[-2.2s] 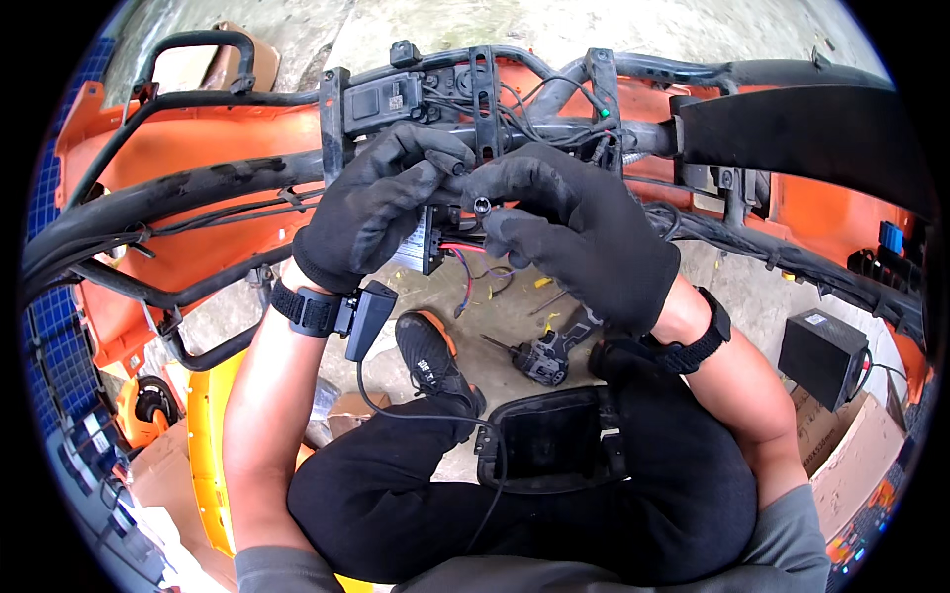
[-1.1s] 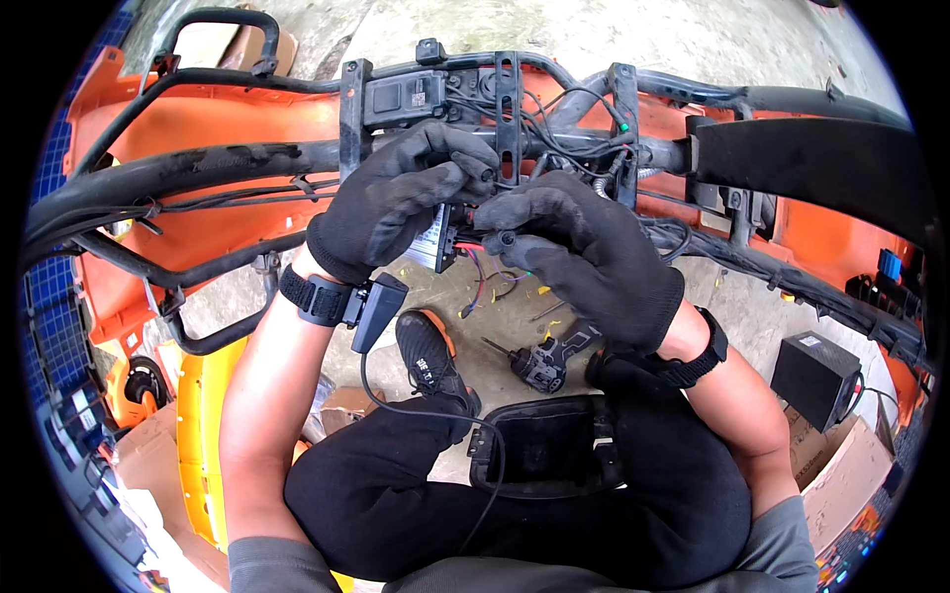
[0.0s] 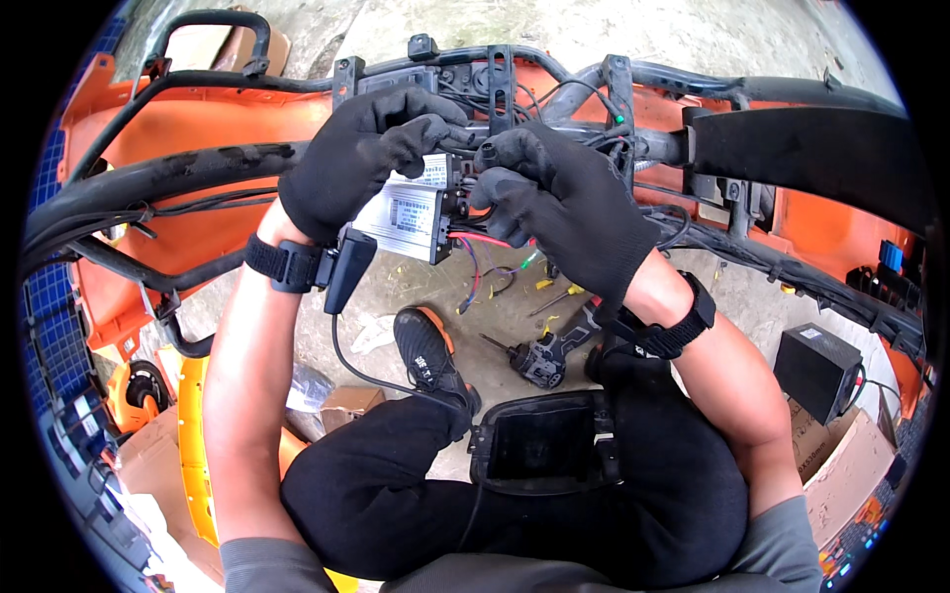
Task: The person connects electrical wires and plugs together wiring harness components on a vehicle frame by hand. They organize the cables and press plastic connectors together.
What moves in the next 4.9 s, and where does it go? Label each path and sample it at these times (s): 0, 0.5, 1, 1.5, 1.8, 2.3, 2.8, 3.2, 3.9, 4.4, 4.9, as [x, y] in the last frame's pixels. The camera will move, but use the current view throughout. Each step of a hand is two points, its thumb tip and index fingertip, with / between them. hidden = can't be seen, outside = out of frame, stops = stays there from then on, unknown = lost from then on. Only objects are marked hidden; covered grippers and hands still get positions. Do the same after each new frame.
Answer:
black cable with round plug: [459, 136] [455, 144] [460, 144] [459, 144] [447, 150] [454, 153] [457, 157] [458, 159] [462, 162] [465, 152] [462, 161]
black cable with metal-ringed socket: [490, 154] [478, 164] [496, 166] [479, 162] [469, 164] [471, 167] [474, 170] [473, 171] [475, 172] [477, 162] [480, 177]
left hand: [451, 126]/[462, 125] [443, 128]/[450, 138] [458, 124]/[466, 140] [449, 123]/[457, 142] [435, 125]/[446, 138] [443, 131]/[442, 147] [449, 142]/[445, 155] [449, 145]/[448, 157] [458, 146]/[459, 152] [462, 140]/[465, 148] [449, 151]/[458, 132]
right hand: [494, 180]/[487, 174] [482, 191]/[501, 186] [496, 190]/[515, 181] [482, 193]/[500, 177] [475, 186]/[481, 158] [474, 186]/[503, 185] [479, 185]/[507, 189] [479, 184]/[505, 185] [481, 181]/[504, 177] [479, 174]/[497, 168] [619, 202]/[605, 182]

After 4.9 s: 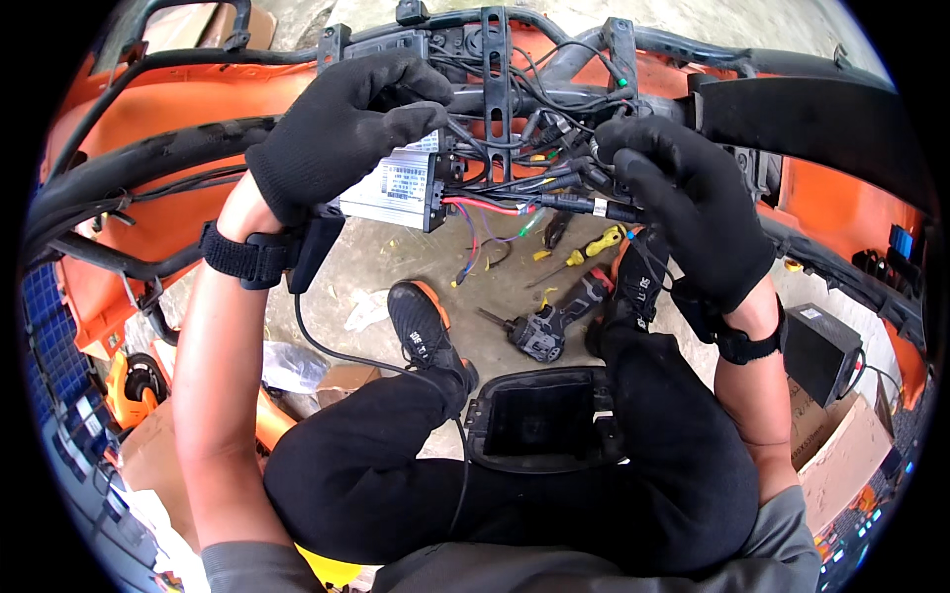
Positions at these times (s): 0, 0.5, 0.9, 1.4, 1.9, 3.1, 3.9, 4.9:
black cable with round plug: [450, 125] [398, 150] [429, 133] hidden hidden hidden hidden hidden
black cable with metal-ringed socket: [469, 141] [415, 165] [446, 149] hidden hidden hidden hidden hidden
left hand: [435, 114]/[445, 96] [391, 122]/[391, 122] [422, 103]/[408, 85] [503, 165]/[534, 140] [524, 193]/[531, 176] [506, 182]/[507, 168] [511, 178]/[507, 159] [509, 179]/[511, 157]
right hand: [621, 166]/[605, 144] [601, 229]/[589, 193] [605, 221]/[600, 190] [629, 204]/[637, 177] [642, 214]/[646, 181] [698, 167]/[684, 146] [615, 97]/[602, 82] [584, 85]/[559, 91]

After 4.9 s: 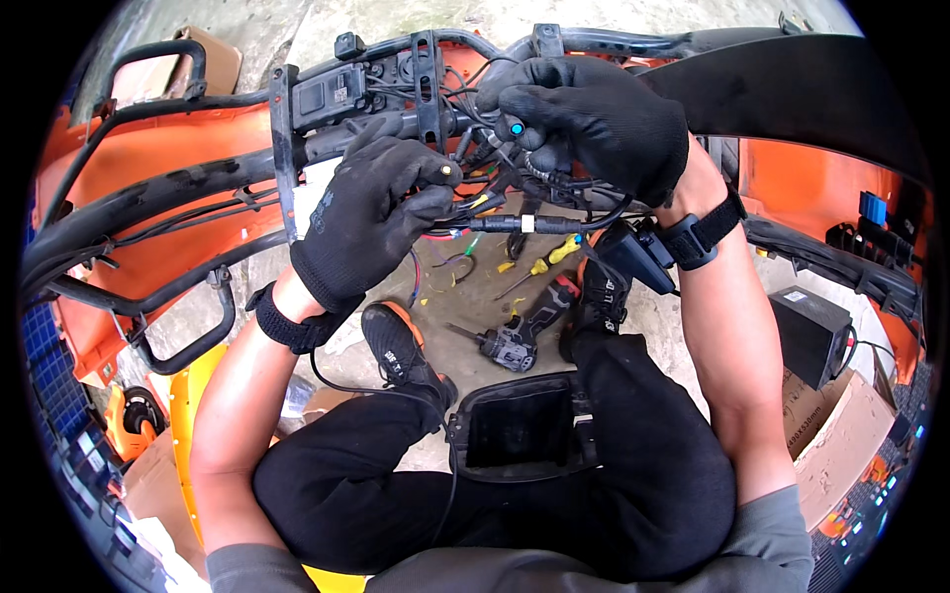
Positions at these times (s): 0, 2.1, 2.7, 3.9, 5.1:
black cable with blue connector: [517, 129] [582, 241] [615, 290] [619, 269] [646, 330]
black cable with yellow connector: [445, 170] [434, 170] [448, 197] [453, 195] [464, 197]
left hand: [444, 199]/[445, 178] [437, 197]/[438, 184] [462, 236]/[457, 197] [474, 229]/[456, 193] [470, 228]/[459, 196]
right hand: [503, 99]/[485, 108] [603, 283]/[589, 242] [665, 255]/[639, 250] [646, 232]/[606, 235] [638, 254]/[593, 271]

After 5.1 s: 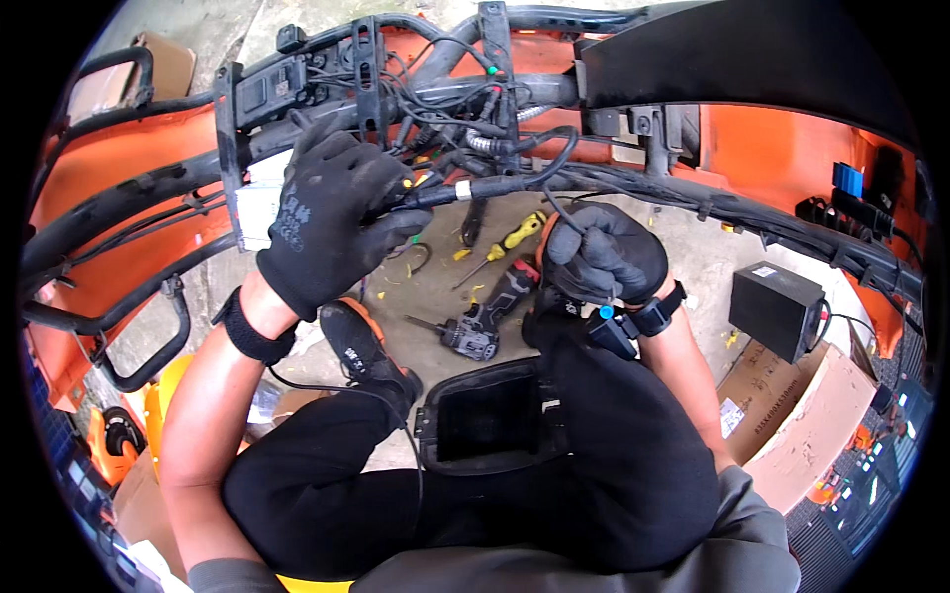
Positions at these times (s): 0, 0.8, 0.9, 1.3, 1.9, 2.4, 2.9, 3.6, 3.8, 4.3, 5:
black cable with blue connector: [606, 313] [583, 324] [583, 325] [582, 324] [578, 273] [586, 211] [611, 171] [576, 155] [540, 122] [477, 97] [516, 114]
black cable with green connector: [491, 70] [491, 70] [491, 70] [491, 70] [491, 70] [421, 50] [352, 40] [321, 89] [347, 89] [410, 81] [396, 85]
black cable with yellow connector: [407, 184] [403, 192] [404, 192] [384, 194] hidden hidden hidden hidden hidden hidden hidden
left hand: [414, 216]/[401, 183] [415, 226]/[402, 185] [414, 221]/[403, 184] [395, 208]/[403, 181] [411, 137]/[413, 101] [455, 66]/[485, 44] [370, 59]/[384, 50] [336, 102]/[357, 69] [352, 105]/[376, 64] [398, 101]/[426, 63] [392, 104]/[418, 68]
right hand: [593, 234]/[546, 253] [585, 240]/[546, 253] [584, 238]/[544, 252] [589, 241]/[546, 254] [656, 245]/[630, 199] [657, 258]/[652, 205] [668, 229]/[662, 200] [660, 166]/[633, 150] [629, 110]/[595, 96] [531, 120]/[537, 98] [570, 153]/[577, 130]

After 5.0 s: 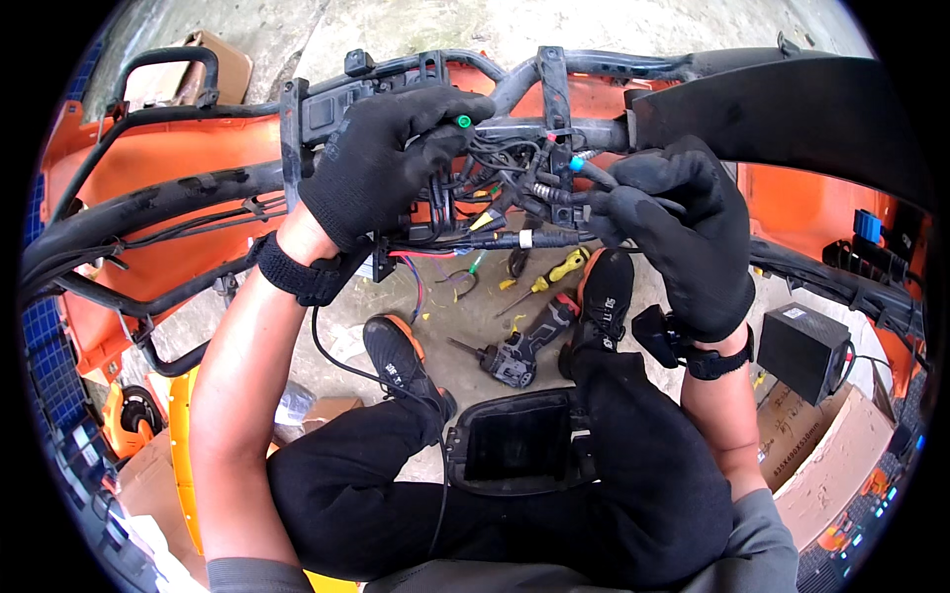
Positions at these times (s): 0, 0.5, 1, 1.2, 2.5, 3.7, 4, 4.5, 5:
black cable with blue connector: [577, 165] [661, 218] [670, 276] [684, 278] [706, 225] [602, 304] [601, 273] stops
black cable with green connector: [463, 122] [456, 127] [461, 132] [461, 131] [562, 123] stops
left hand: [461, 141]/[486, 109] [454, 144]/[479, 114] [456, 147]/[478, 117] [455, 145]/[480, 113] [414, 121]/[413, 97] [511, 133]/[515, 123] [505, 119]/[513, 115] [503, 128]/[514, 118] [439, 92]/[460, 93]
right hand: [622, 203]/[629, 182] [657, 263]/[684, 245] [672, 302]/[666, 242] [674, 299]/[669, 255] [717, 243]/[695, 218] [649, 283]/[641, 257] [659, 248]/[647, 214] [634, 193]/[617, 150] [627, 211]/[616, 165]

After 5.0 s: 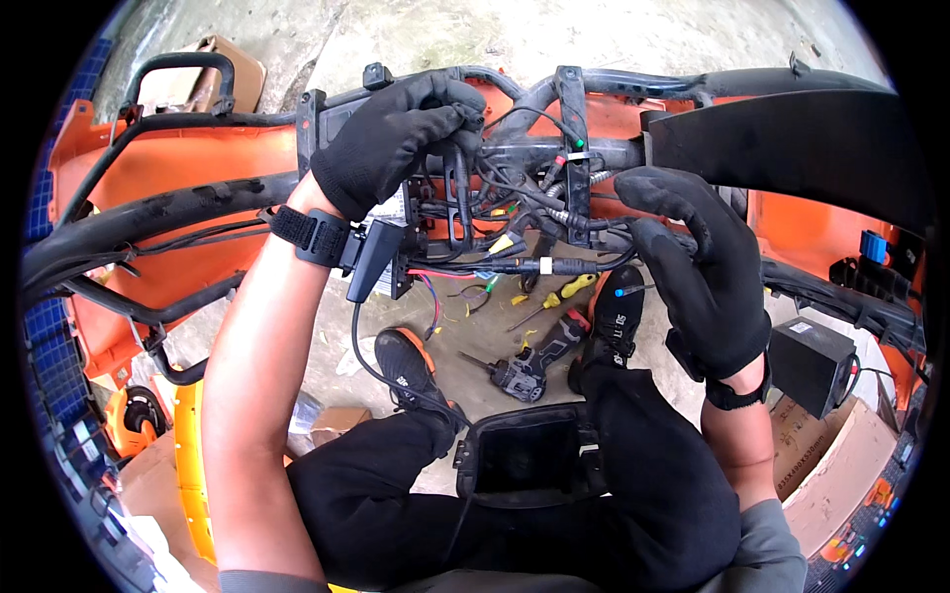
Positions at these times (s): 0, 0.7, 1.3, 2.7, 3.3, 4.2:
thick black cable with white band: [545, 265] [545, 265] [545, 265] [523, 273] stops
left hand: [460, 110]/[480, 111] [465, 114]/[478, 110] [407, 102]/[416, 97] [384, 271]/[391, 188] [465, 220]/[455, 210] [460, 225]/[454, 221]
right hand: [644, 235]/[635, 190] [657, 221]/[650, 184] [631, 276]/[626, 235] [617, 297]/[611, 264] [586, 159]/[588, 133] [554, 113]/[561, 105]

